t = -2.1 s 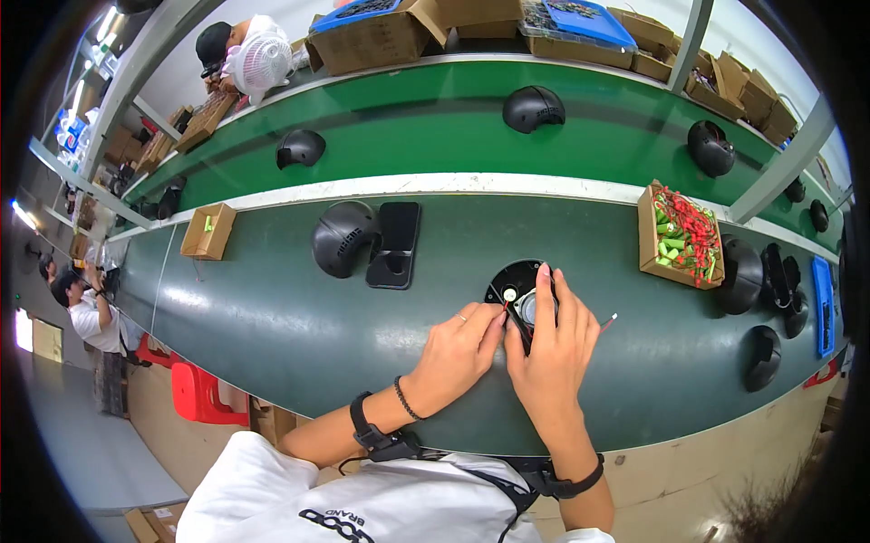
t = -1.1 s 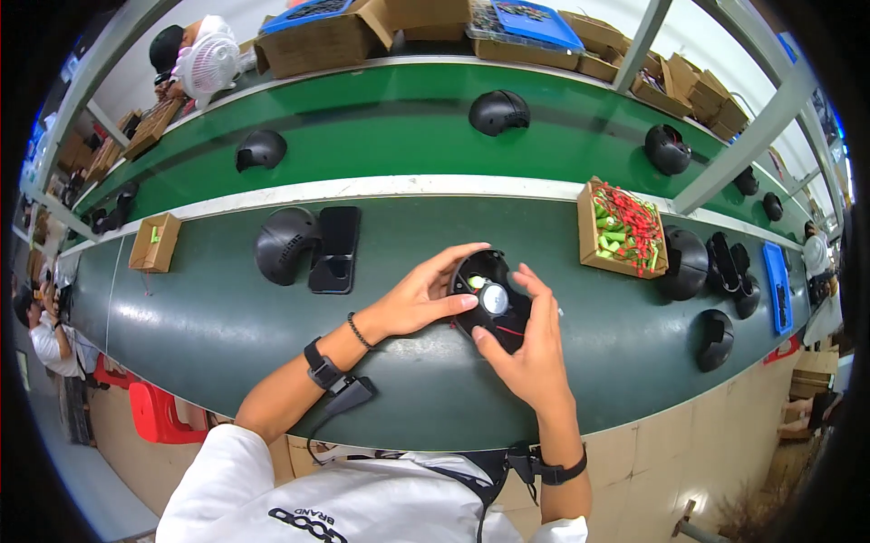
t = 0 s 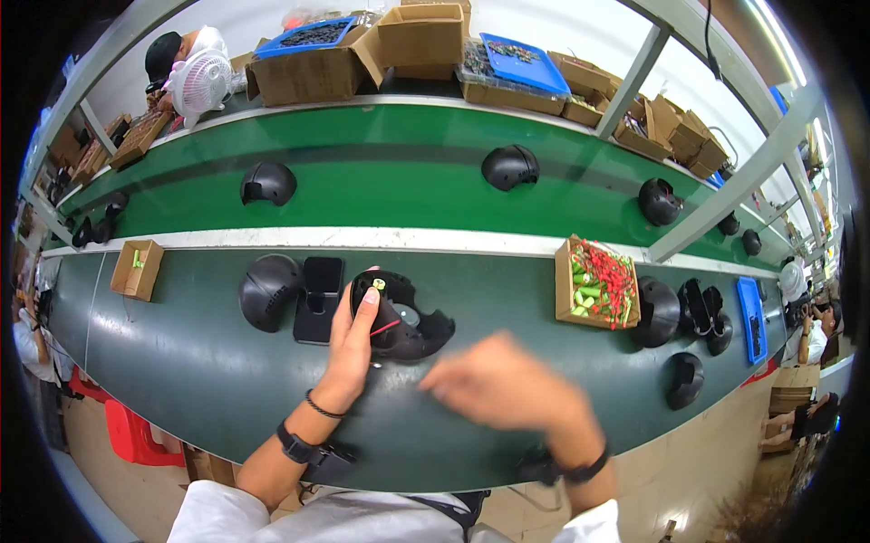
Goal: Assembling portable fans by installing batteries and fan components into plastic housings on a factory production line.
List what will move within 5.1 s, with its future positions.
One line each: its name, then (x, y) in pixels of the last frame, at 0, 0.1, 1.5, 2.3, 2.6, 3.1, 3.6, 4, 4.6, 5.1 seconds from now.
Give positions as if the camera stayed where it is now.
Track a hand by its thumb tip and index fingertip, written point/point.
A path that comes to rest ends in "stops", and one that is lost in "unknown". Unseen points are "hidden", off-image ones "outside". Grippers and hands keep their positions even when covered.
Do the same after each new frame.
black housing with round component and red wire: (401, 320) (395, 316) (423, 347) (452, 186) (449, 174) (492, 191) stops
black curved plastic cover: (510, 167) (510, 167) (462, 339) (479, 186) (477, 172) (521, 186) stops
left hand: (370, 290)/(380, 272) (379, 288)/(383, 266) (440, 328)/(457, 304) (437, 160)/(433, 152) (428, 133)/(425, 140) (410, 506)/(427, 496) (431, 400)/(436, 388) (439, 418)/(445, 407) (378, 486)/(382, 480) (309, 509)/(321, 499)
right hand: (450, 361)/(438, 350) (491, 264)/(485, 264) (447, 410)/(475, 309) (515, 412)/(555, 362) (549, 427)/(572, 399) (534, 408)/(561, 378) (518, 415)/(538, 383) (523, 414)/(542, 381) (567, 420)/(586, 400) (508, 494)/(527, 483)

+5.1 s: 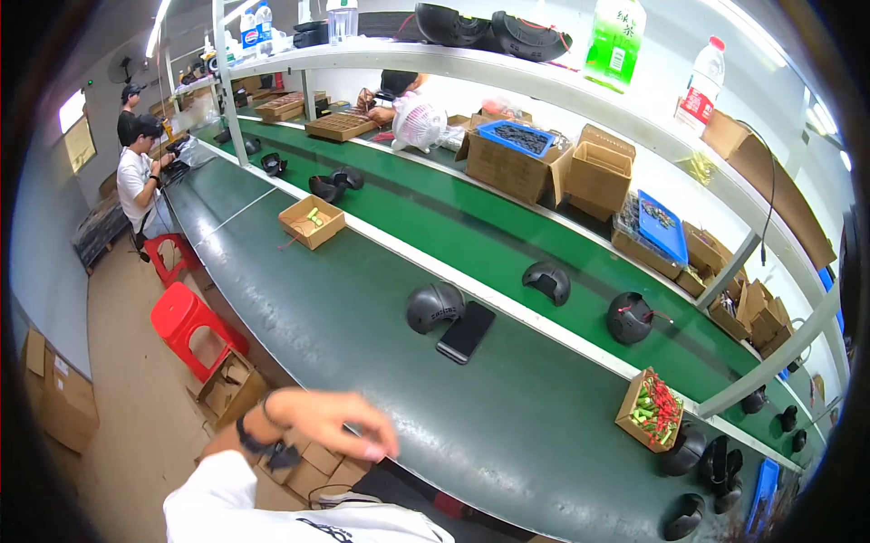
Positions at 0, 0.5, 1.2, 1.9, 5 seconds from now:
black curved plastic cover: (546, 281) (533, 287) (486, 249) (394, 286) (382, 292)
black housing with round component and red wire: (326, 187) (326, 187) (326, 187) (326, 187) (373, 219)
left hand: (378, 456)/(389, 456) (543, 324)/(571, 296) (458, 271)/(481, 218) (391, 294)/(374, 263) (367, 205)/(356, 210)
right hand: outside (483, 499)/(492, 488) outside (543, 422)/(565, 393) (537, 430)/(548, 402)

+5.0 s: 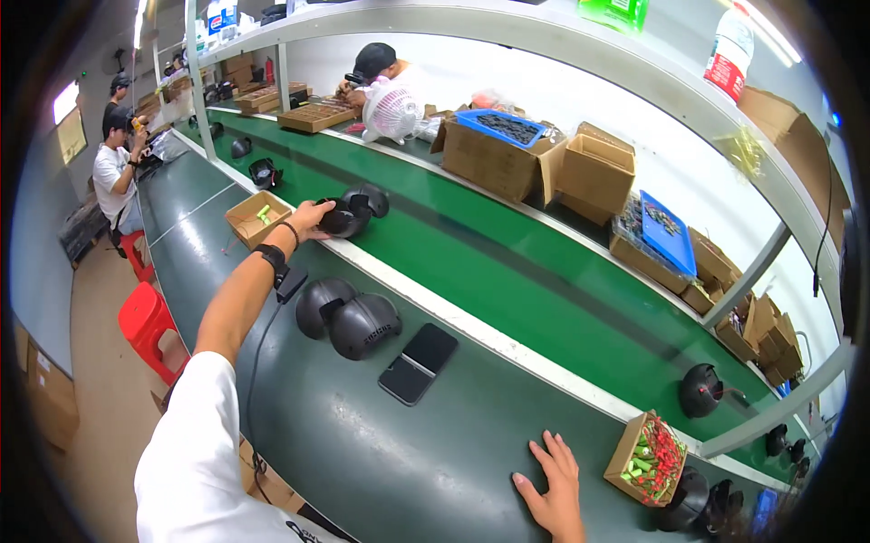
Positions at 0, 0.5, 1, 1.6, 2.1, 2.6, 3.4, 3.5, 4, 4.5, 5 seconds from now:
black housing with round component and red wire: (343, 217) (507, 452) (511, 498) (506, 497) (505, 495) (504, 493) (497, 489) (497, 488) (497, 497) (480, 494) (479, 496)
green battery with red wire: hidden hidden hidden hidden (700, 442) (583, 517) (500, 497) (492, 499) (485, 500) (461, 481) (468, 479)
left hand: (336, 201)/(327, 207) (484, 439)/(506, 386) (483, 501)/(515, 439) (476, 505)/(515, 445) unknown
right hand: (515, 481)/(532, 448) (465, 498)/(567, 435) (512, 517)/(524, 516) (640, 477)/(637, 465) (689, 450)/(705, 438) (566, 535)/(586, 507) (495, 513)/(514, 506) (489, 514)/(508, 509) (479, 509)/(503, 502) (458, 503)/(507, 465) (467, 500)/(512, 465)

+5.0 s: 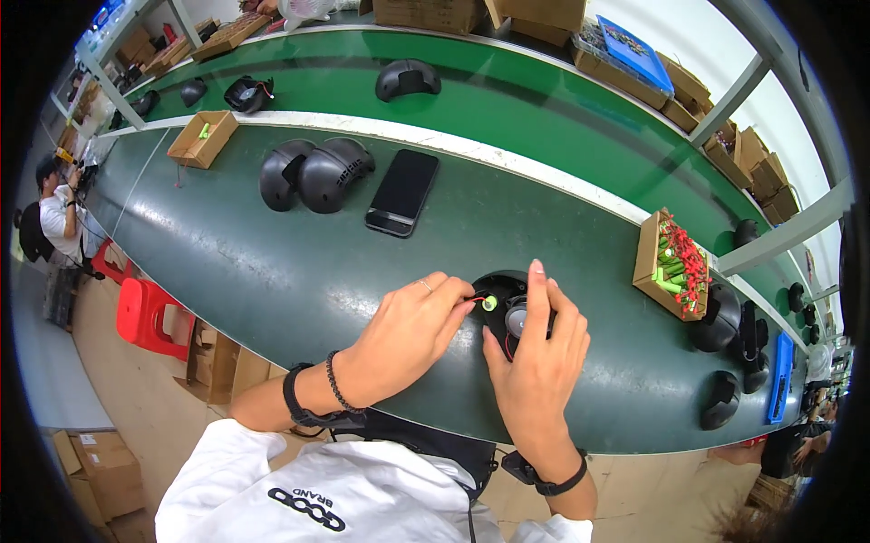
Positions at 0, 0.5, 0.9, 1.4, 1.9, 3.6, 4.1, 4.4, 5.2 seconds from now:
black housing with round component and red wire: (510, 312) (512, 305) (517, 292) (524, 294) (560, 291) (400, 236) (438, 266) (475, 266) (483, 262)
black curved plastic cover: (408, 79) (408, 79) (408, 79) (408, 79) (408, 79) (408, 79) (541, 142) (523, 271) (527, 274)
green battery with red wire: (489, 303) (498, 303) (502, 290) (513, 288) (510, 280) (413, 203) hidden hidden hidden
left hand: (469, 308)/(466, 298) (484, 326)/(484, 316) (481, 319)/(486, 307) (464, 326)/(491, 304) (513, 300)/(532, 243) (413, 200)/(419, 191) (469, 246)/(477, 216) (497, 255)/(514, 227) (476, 211)/(510, 220)
right hand: (496, 333)/(533, 271) (503, 329)/(544, 267) (501, 315)/(546, 252) (505, 309)/(553, 252) (499, 303)/(574, 248) (504, 191)/(491, 166) (537, 147)/(556, 124) (511, 278)/(525, 243) (550, 250)/(541, 233)

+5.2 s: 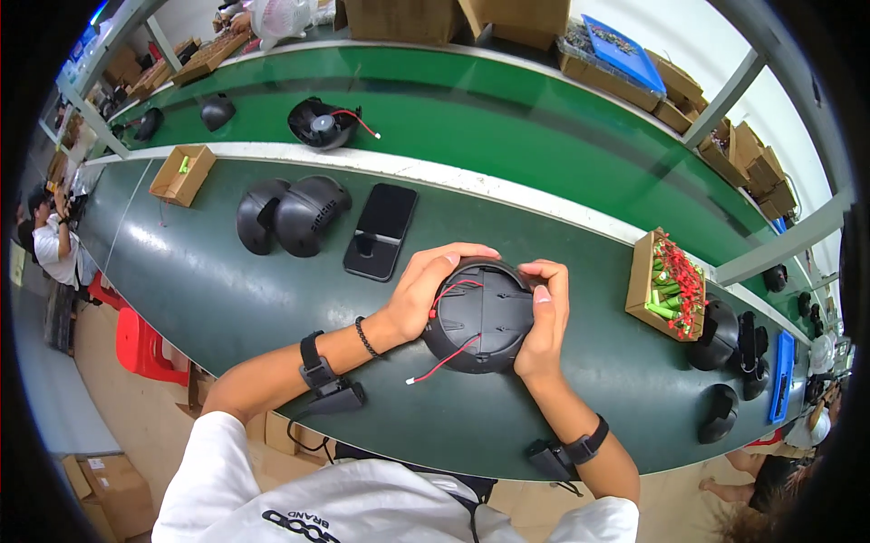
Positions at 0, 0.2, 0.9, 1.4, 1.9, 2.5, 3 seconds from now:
black housing with round component and red wire: (457, 316) (452, 300) (541, 132) (598, 153) stops
black curved plastic cover: (507, 318) (503, 298) (568, 136) (594, 148) stops
black housing with round component and red wire: (322, 124) (322, 124) (348, 134) (460, 337) (480, 341) (505, 339) (507, 333)
green battery with red wire: hidden hidden hidden hidden hidden (664, 278) (686, 334)
left hand: (451, 253)/(490, 255) (443, 236)/(476, 231) (336, 128)/(339, 116) (478, 296)/(526, 271) (451, 380)/(453, 289) (465, 357)/(480, 260) (479, 356)/(489, 261)
right hand: (531, 288)/(522, 268) (449, 357)/(524, 254) (540, 162)/(608, 110) (525, 292)/(525, 293) (571, 310)/(573, 299) (664, 291)/(670, 282) (689, 330)/(702, 303)

